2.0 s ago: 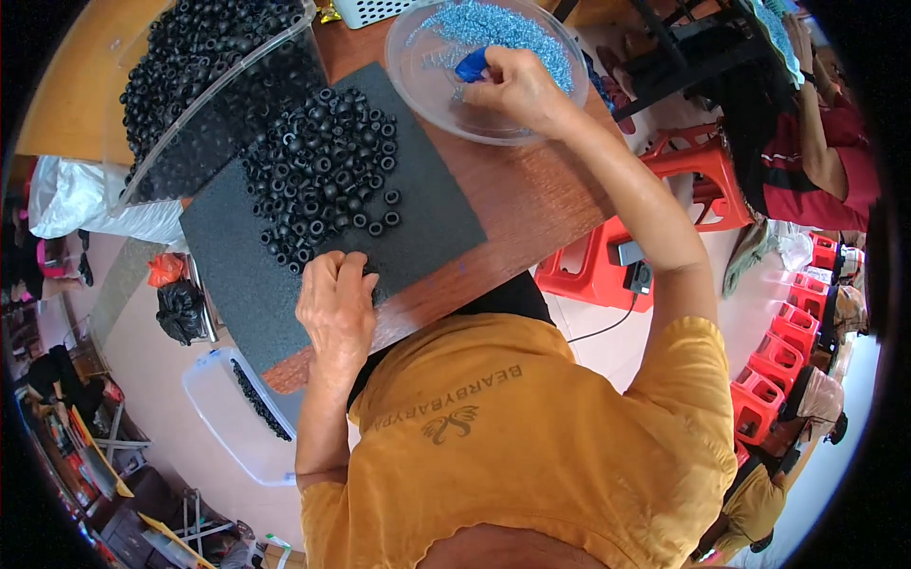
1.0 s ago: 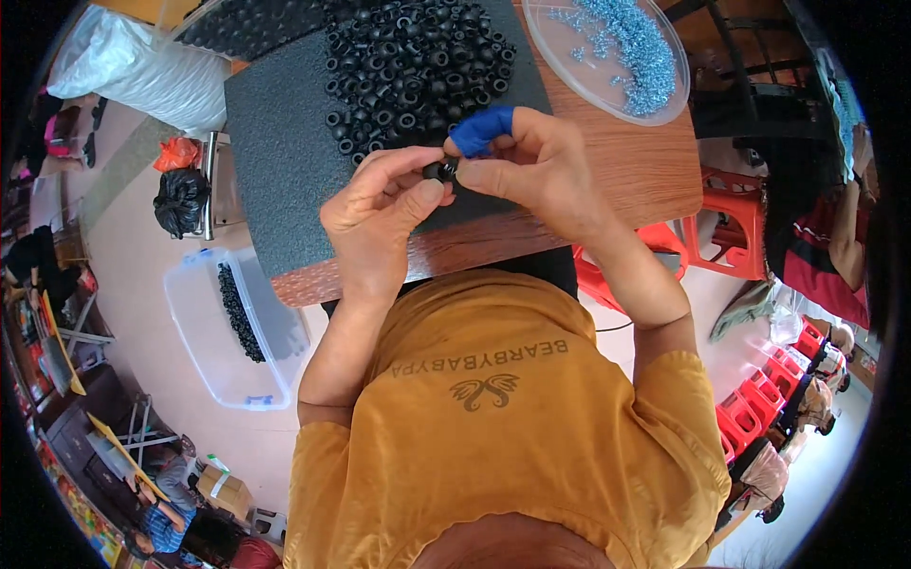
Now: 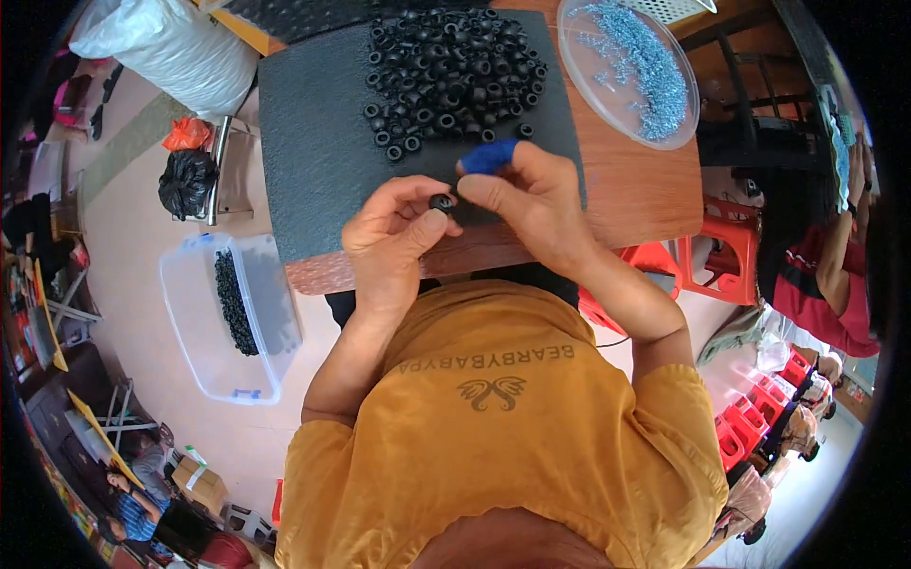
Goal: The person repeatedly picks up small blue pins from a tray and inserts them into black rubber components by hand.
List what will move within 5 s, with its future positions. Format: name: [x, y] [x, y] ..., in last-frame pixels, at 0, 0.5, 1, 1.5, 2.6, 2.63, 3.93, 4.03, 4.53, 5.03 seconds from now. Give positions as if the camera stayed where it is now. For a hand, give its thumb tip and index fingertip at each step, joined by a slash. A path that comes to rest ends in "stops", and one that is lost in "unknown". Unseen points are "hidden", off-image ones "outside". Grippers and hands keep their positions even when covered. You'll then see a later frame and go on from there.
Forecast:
black rubber component: [441, 203] [423, 188] [440, 185] [470, 158] [494, 177] [495, 177] [521, 180] [517, 174] [520, 185] [505, 195]
small blue pin: [443, 202] [424, 187] [441, 184] [473, 156] hidden hidden hidden hidden hidden hidden
black rubber component: hidden hidden hidden [492, 167] [511, 165] [511, 167] [530, 184] [521, 189] [525, 191] [511, 199]
left hand: [445, 211]/[438, 186] [423, 194]/[419, 174] [442, 190]/[437, 170] [474, 162]/[469, 144] [496, 183]/[496, 160] [497, 184]/[497, 161] [512, 183]/[522, 178] [508, 173]/[515, 168] [510, 172]/[520, 172] [497, 188]/[512, 192]
right hand: [468, 188]/[469, 174] [550, 150]/[553, 131] [515, 108]/[521, 88] [506, 173]/[515, 143] [526, 162]/[527, 133] [527, 162]/[526, 134] [532, 200]/[552, 165] [525, 205]/[546, 163] [514, 206]/[543, 191] [518, 220]/[535, 205]

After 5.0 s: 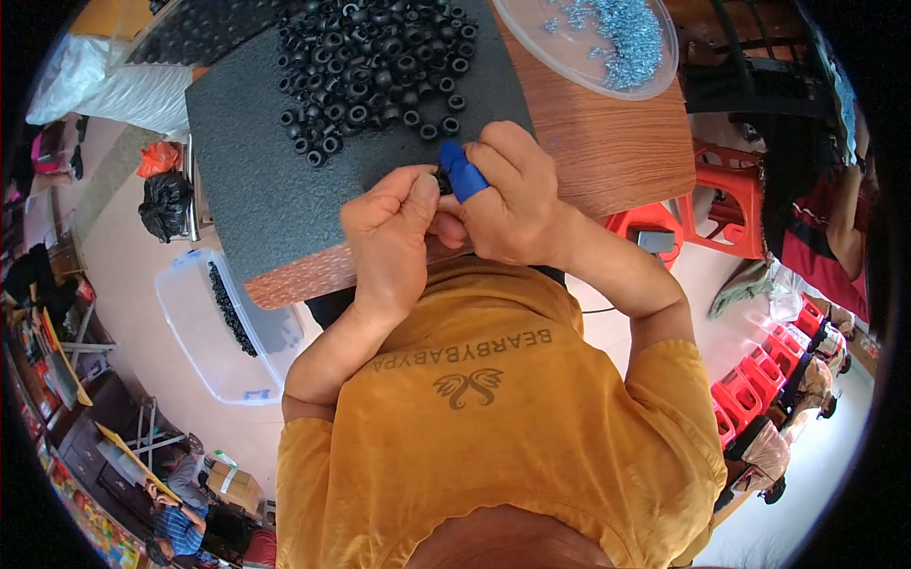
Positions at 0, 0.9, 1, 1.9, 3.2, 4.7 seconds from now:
black rubber component: [440, 181] [449, 174] [445, 173] [444, 149] [448, 185] [450, 181]
black rubber component: [447, 185] [455, 178] [455, 176] [452, 155] hidden hidden
left hand: [428, 175]/[450, 175] [441, 173]/[461, 172] [441, 173]/[463, 175] [442, 158]/[458, 143] [452, 184]/[453, 184] [441, 174]/[461, 198]
right hand: [460, 206]/[473, 188] [478, 199]/[482, 177] [485, 207]/[482, 183] [466, 176]/[478, 142] [481, 224]/[496, 213] [471, 210]/[497, 203]

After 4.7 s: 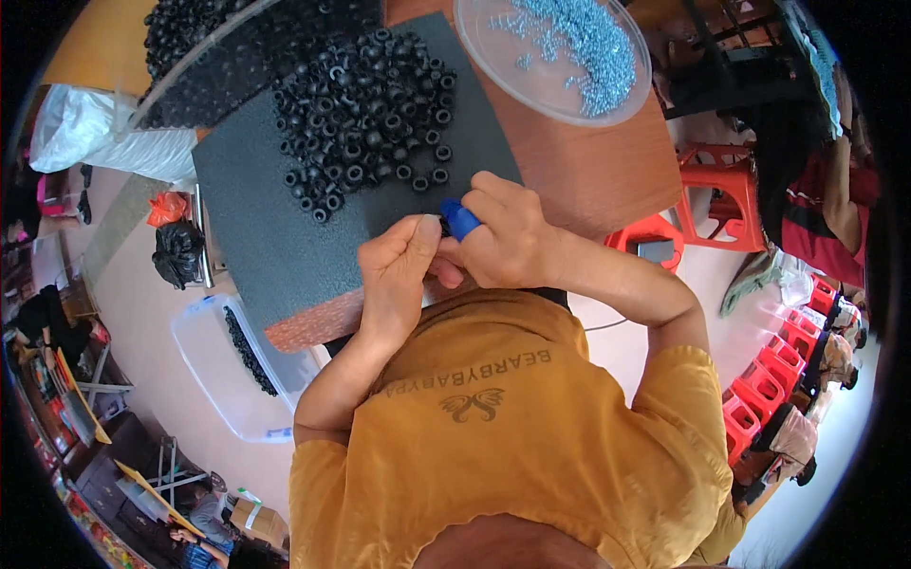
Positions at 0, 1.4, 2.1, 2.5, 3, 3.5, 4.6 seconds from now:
left hand: [434, 220]/[455, 239] [407, 223]/[412, 196] [377, 233]/[385, 206] [369, 231]/[374, 208] [368, 227]/[364, 208] [401, 218]/[396, 194] [420, 234]/[396, 203]
right hand: [465, 249]/[488, 241] [522, 47]/[533, 41] [568, 69]/[573, 61] [561, 76]/[561, 70] [548, 77]/[564, 71] [425, 220]/[427, 206] [428, 219]/[423, 209]

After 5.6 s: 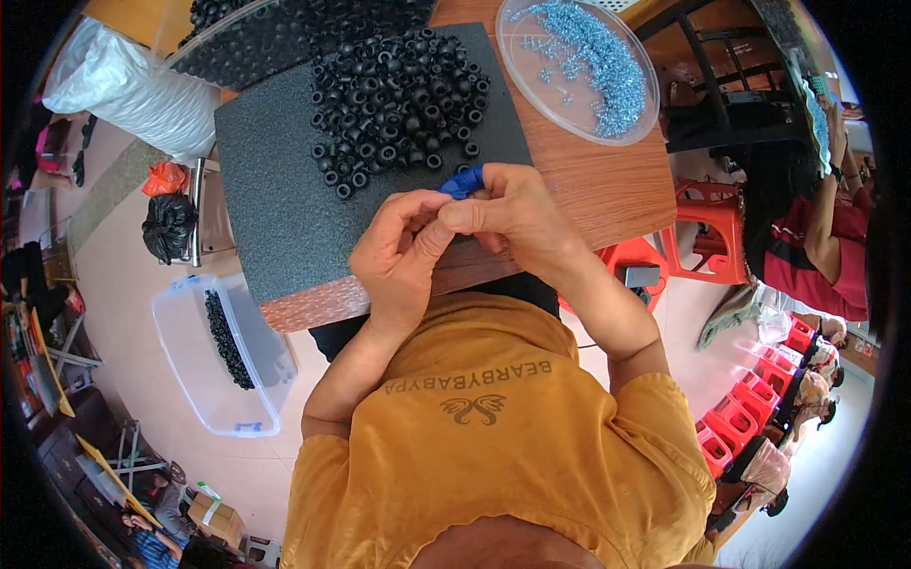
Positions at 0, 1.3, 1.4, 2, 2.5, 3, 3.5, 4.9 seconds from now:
black rubber component: hidden [449, 219] [450, 215] [429, 201] [424, 209] [421, 211] [419, 211] [437, 191]
small blue pin: hidden [452, 217] [451, 213] [431, 198] [425, 206] [422, 210] [421, 209] [438, 188]
left hand: [449, 221]/[437, 196] [449, 221]/[448, 201] [449, 219]/[448, 197] [432, 204]/[432, 183] [424, 213]/[422, 191] [422, 214]/[421, 197] [420, 214]/[417, 197] [430, 189]/[433, 174]
right hand: [446, 206]/[453, 213] [464, 160]/[463, 138] [463, 162]/[462, 139] [475, 139]/[480, 124] [466, 144]/[468, 123] [460, 148]/[462, 142] [466, 146]/[463, 124] [462, 221]/[464, 191]

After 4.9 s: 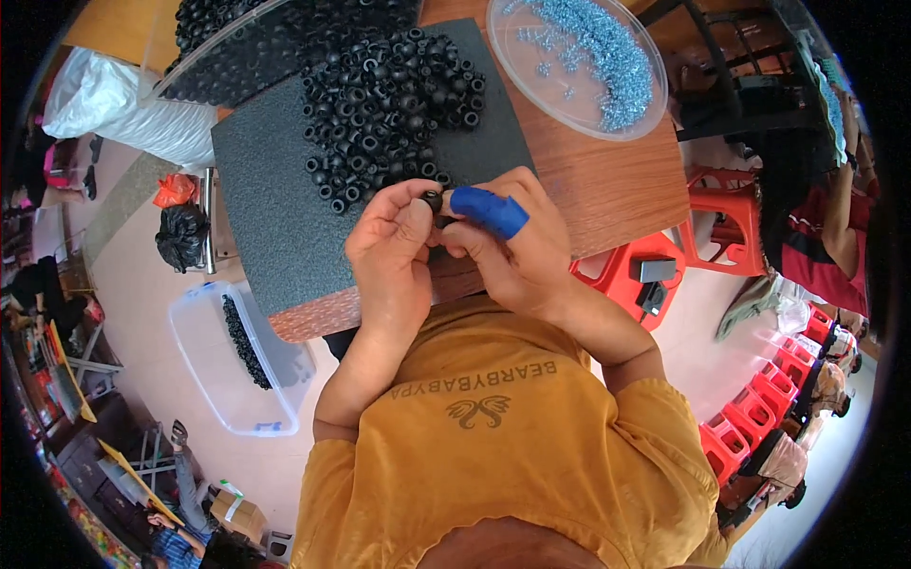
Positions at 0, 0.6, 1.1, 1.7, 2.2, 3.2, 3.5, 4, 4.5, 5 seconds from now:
black rubber component: [430, 201] [426, 201] [437, 210] [451, 216] [460, 223] [468, 219] [471, 218] [477, 224] [474, 229] [477, 242]
small blue pin: [431, 198] [429, 199] [440, 209] [453, 215] hidden hidden hidden hidden hidden hidden
black rubber component: [446, 222] hidden hidden [472, 209] [471, 217] [476, 222] [478, 224] [484, 226] [481, 233] hidden
left hand: [422, 200]/[426, 183] [428, 206]/[422, 186] [437, 216]/[433, 194] [450, 224]/[451, 199] [460, 228]/[463, 207] [471, 229]/[474, 220] [463, 216]/[468, 212] [459, 217]/[472, 212] [470, 232]/[478, 222] [473, 248]/[483, 246]
right hand: [458, 231]/[456, 201] [462, 242]/[448, 218] [465, 238]/[464, 220] [494, 213]/[493, 196] [484, 226]/[485, 202] [488, 231]/[486, 218] [482, 241]/[490, 202] [482, 235]/[491, 202] [487, 250]/[503, 237] [493, 261]/[503, 246]

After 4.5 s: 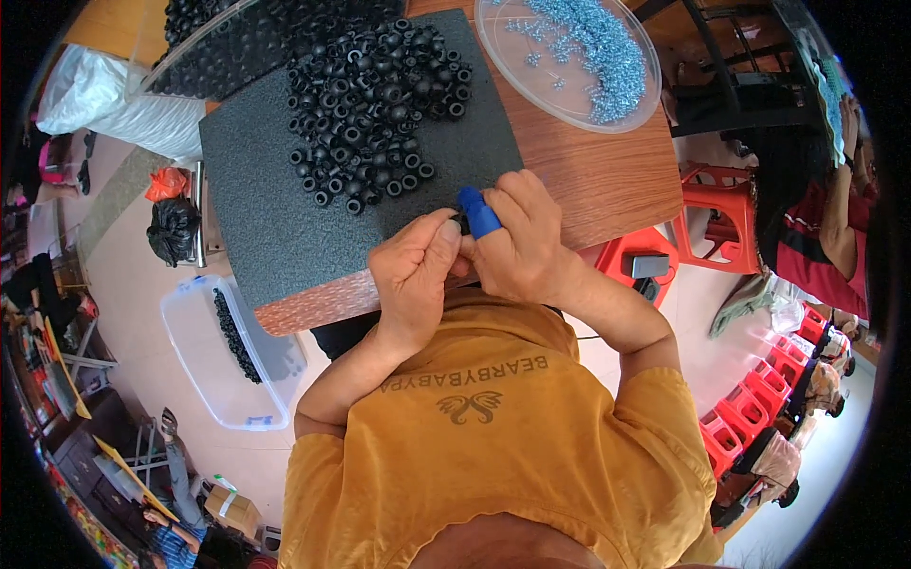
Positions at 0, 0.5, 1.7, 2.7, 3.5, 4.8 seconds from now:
left hand: [453, 225]/[463, 215] [458, 241]/[468, 239] [446, 187]/[443, 170] [457, 187]/[478, 173] [450, 215]/[451, 197] [451, 231]/[446, 205]
right hand: [472, 243]/[488, 230] [479, 254]/[488, 239] [592, 55]/[601, 51] [559, 66]/[580, 77] [553, 88]/[566, 81] [461, 215]/[469, 195]

